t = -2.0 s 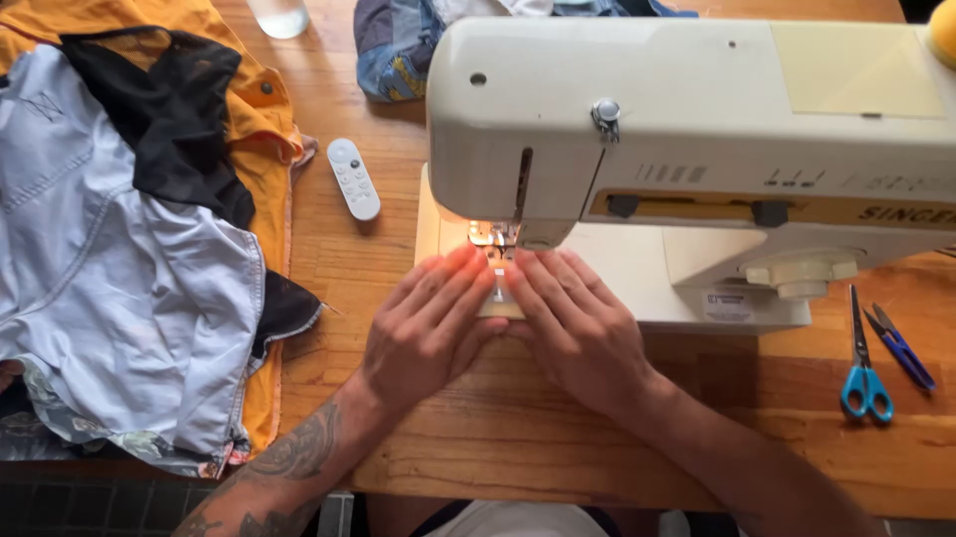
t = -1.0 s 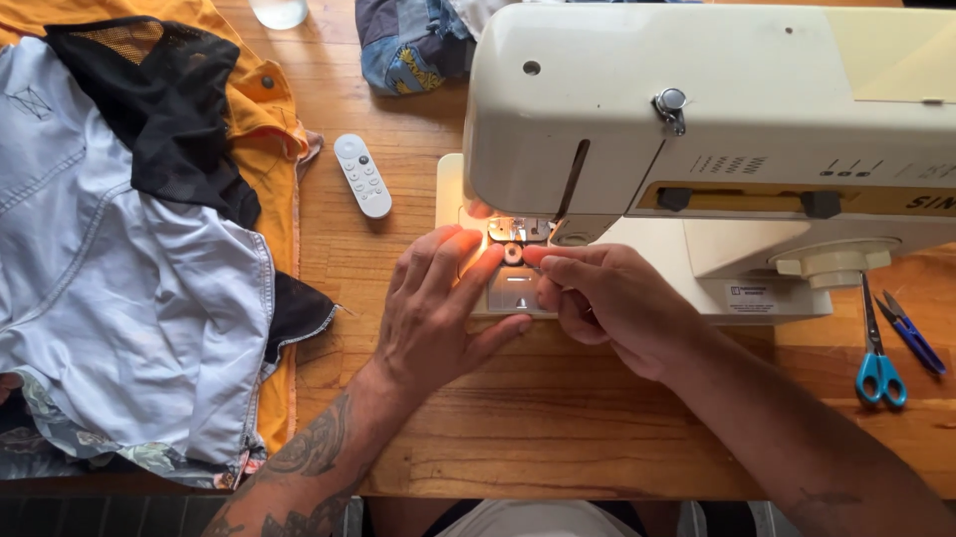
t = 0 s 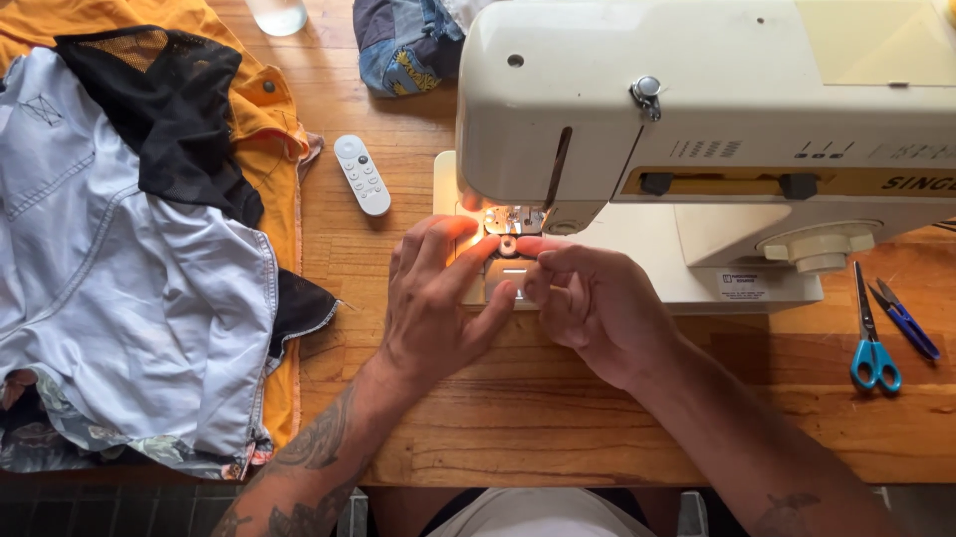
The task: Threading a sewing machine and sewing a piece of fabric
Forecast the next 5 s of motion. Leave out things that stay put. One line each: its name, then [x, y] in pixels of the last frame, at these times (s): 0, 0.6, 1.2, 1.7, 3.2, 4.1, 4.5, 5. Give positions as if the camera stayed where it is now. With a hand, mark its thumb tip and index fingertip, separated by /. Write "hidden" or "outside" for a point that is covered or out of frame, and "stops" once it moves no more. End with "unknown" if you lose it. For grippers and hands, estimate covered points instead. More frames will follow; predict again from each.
left hand: [516, 280]/[496, 243] [515, 261]/[495, 248] [503, 243]/[494, 243] [503, 245]/[500, 244] [501, 254]/[497, 268] [507, 244]/[499, 258] [494, 241]/[485, 258] [490, 233]/[475, 250]
right hand: [548, 247]/[514, 257] [550, 243]/[539, 281] [572, 255]/[542, 238] [574, 261]/[547, 230] [536, 250]/[535, 256] [546, 238]/[539, 243] [544, 246]/[533, 253] [504, 260]/[519, 248]

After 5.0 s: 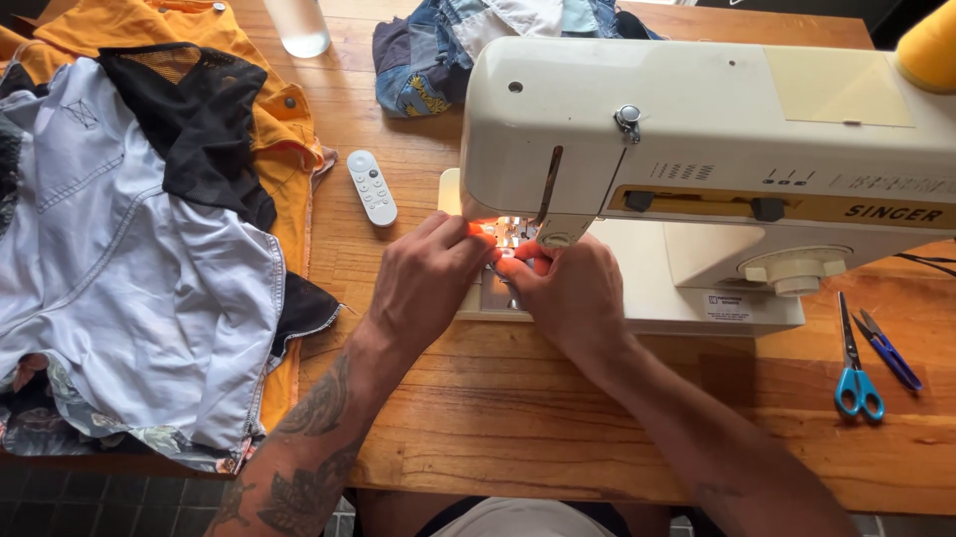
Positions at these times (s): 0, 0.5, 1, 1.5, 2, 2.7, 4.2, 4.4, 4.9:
small white bobbin: [508, 255] [513, 250] [507, 255] [515, 270] [528, 281] [510, 256] stops
left hand: [491, 243]/[476, 259] [484, 240]/[479, 245] [489, 249]/[484, 251] [487, 252]/[485, 248] [505, 272]/[501, 267] [440, 245]/[436, 249] [476, 289]/[481, 290] [472, 269]/[473, 273] [473, 246]/[465, 262]
right hand: [503, 271]/[518, 261] [511, 265]/[523, 257] [500, 267]/[517, 263] [505, 282]/[530, 277] [525, 292]/[539, 285] [508, 272]/[522, 262] [530, 279]/[511, 272] [536, 279]/[507, 272] [548, 282]/[510, 268]

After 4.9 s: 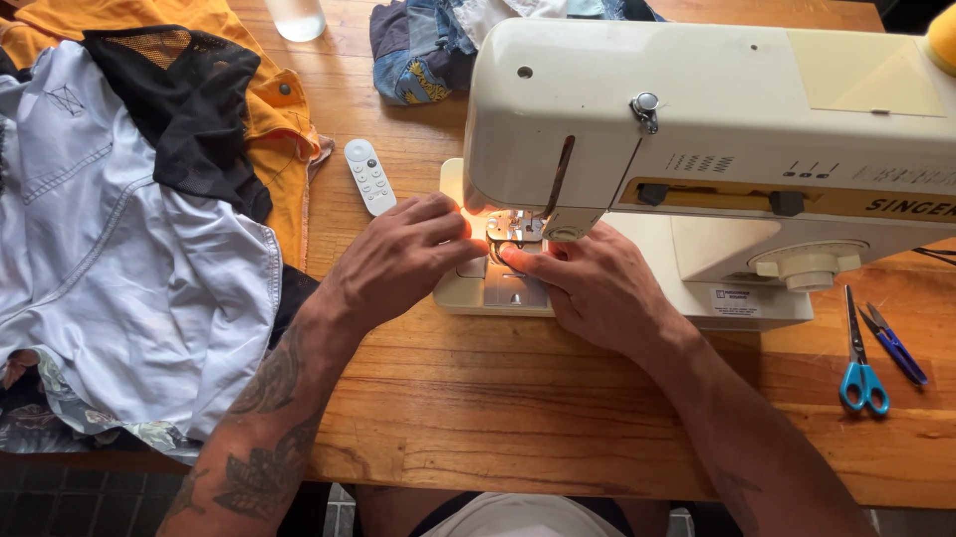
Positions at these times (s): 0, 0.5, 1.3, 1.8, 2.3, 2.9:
metal bobbin slide plate: [515, 291] [515, 291] [515, 291] [515, 291] [515, 291] [507, 258]
left hand: [471, 241]/[463, 257] [471, 255]/[476, 271] [474, 248]/[478, 247] [433, 199]/[450, 198] [453, 164]/[460, 155] [409, 163]/[412, 147]
right hand: [549, 277]/[510, 262] [545, 271]/[507, 265] [554, 272]/[513, 264] [551, 276]/[507, 265] [520, 327]/[503, 294] [494, 327]/[518, 254]

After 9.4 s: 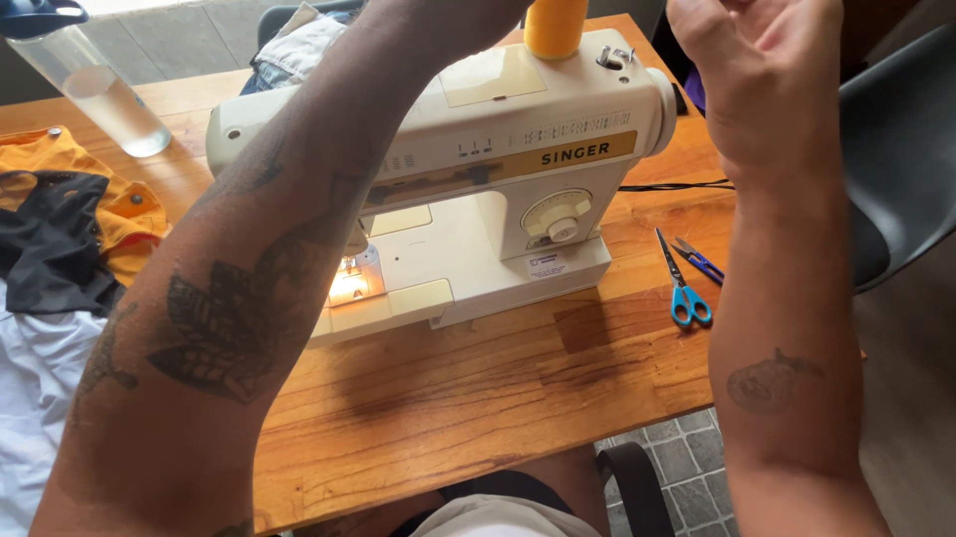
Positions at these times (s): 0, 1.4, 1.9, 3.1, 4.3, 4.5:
yellow thread strand: hidden [501, 51] [421, 75] hidden [251, 174] [269, 162]
left hand: [526, 67]/[483, 55] [412, 59]/[411, 72] [312, 140]/[313, 150] [256, 238]/[242, 248] [173, 217]/[183, 240] [182, 237]/[189, 258]

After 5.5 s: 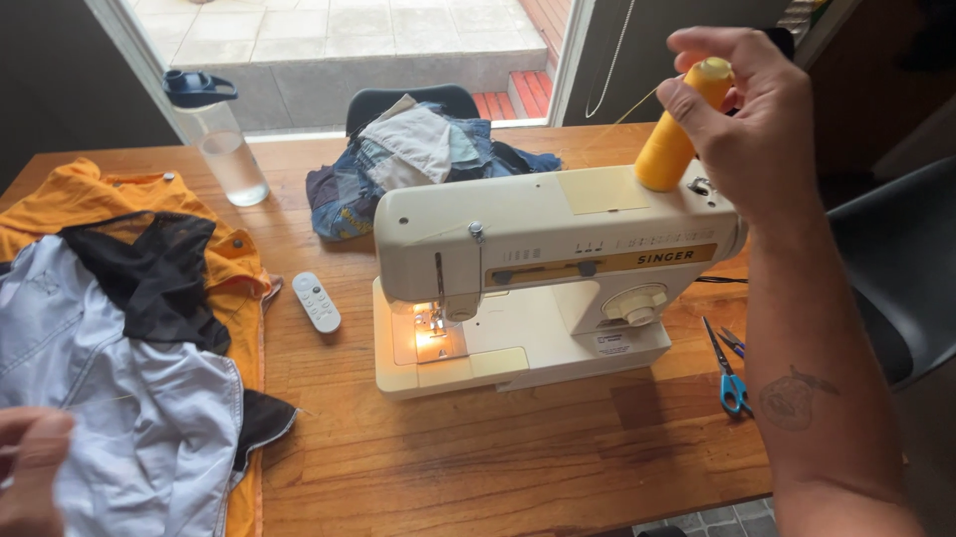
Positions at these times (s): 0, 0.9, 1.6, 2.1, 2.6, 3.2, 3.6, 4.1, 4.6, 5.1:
yellow thread strand: [426, 243] [422, 255] [389, 475] [446, 286] [438, 280] [450, 295] [471, 349] [405, 279] [441, 300] [470, 305]
left hand: [73, 414]/[74, 415] [164, 391]/[162, 396] outside [311, 401]/[289, 347] [350, 359]/[348, 355] [408, 399]/[409, 393] [462, 422]/[465, 412] [315, 334]/[316, 340] [395, 377]/[396, 385] [450, 387]/[452, 409]
right hand: [664, 83]/[671, 46] [668, 106]/[698, 40] [428, 439]/[400, 378] [496, 242]/[501, 250] [473, 211]/[488, 213] [490, 224]/[507, 226] [502, 265]/[507, 265] [499, 219]/[511, 218] [492, 219]/[503, 222] [495, 237]/[507, 238]

